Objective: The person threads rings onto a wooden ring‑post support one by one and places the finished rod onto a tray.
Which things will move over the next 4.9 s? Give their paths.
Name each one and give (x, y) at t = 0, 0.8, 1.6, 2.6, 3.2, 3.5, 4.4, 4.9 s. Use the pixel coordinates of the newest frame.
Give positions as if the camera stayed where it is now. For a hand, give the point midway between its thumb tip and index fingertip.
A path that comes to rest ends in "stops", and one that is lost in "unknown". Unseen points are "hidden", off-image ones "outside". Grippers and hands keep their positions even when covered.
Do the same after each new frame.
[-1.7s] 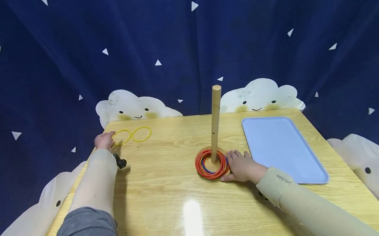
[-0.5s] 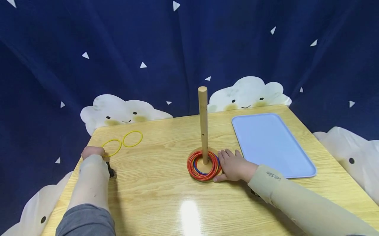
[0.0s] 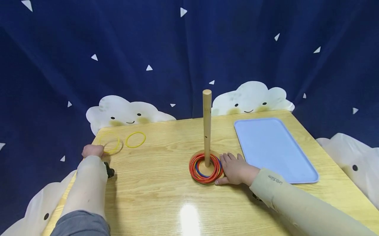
yellow ring: (111, 146) (119, 108) (154, 87) (187, 94) (193, 97) (199, 103) (206, 139) (205, 156)
left hand: (101, 150) (112, 112) (143, 92) (171, 97) (177, 100) (182, 105) (195, 138) (196, 152)

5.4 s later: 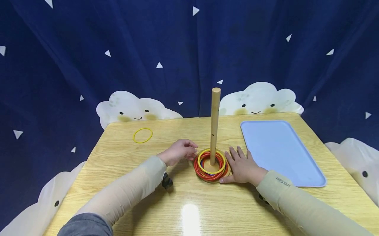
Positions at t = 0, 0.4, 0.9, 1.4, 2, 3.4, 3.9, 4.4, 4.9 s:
yellow ring: (143, 136) (143, 136) (143, 136) (143, 136) (142, 136) (144, 128) (163, 106) (178, 81) (206, 98)
left hand: (198, 149) (169, 131) (135, 128) (132, 135) (134, 141) (138, 129) (155, 107) (167, 84) (192, 97)

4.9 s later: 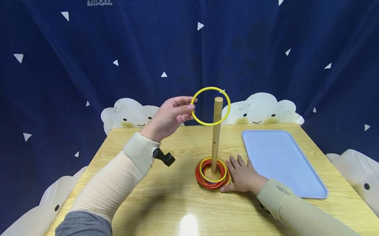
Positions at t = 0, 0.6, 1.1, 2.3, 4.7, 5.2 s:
yellow ring: (211, 106) (211, 137) (208, 153) (213, 166) (216, 162) (217, 161)
light blue tray: (281, 161) (281, 161) (281, 161) (281, 161) (281, 161) (273, 161)
left hand: (196, 105) (201, 134) (199, 148) (205, 160) (219, 134) (215, 131)

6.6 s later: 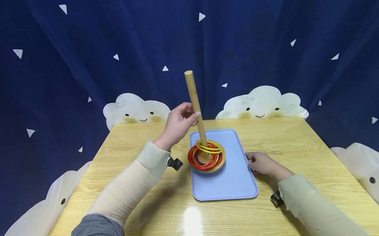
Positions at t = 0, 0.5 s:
yellow ring: (209, 147) (207, 158)
yellow ring: (209, 145) (208, 155)
wooden post with stacked red and blue rings: (201, 128) (201, 139)
light blue tray: (221, 163) (211, 167)
left hand: (201, 112) (202, 122)
right hand: (249, 160) (241, 165)

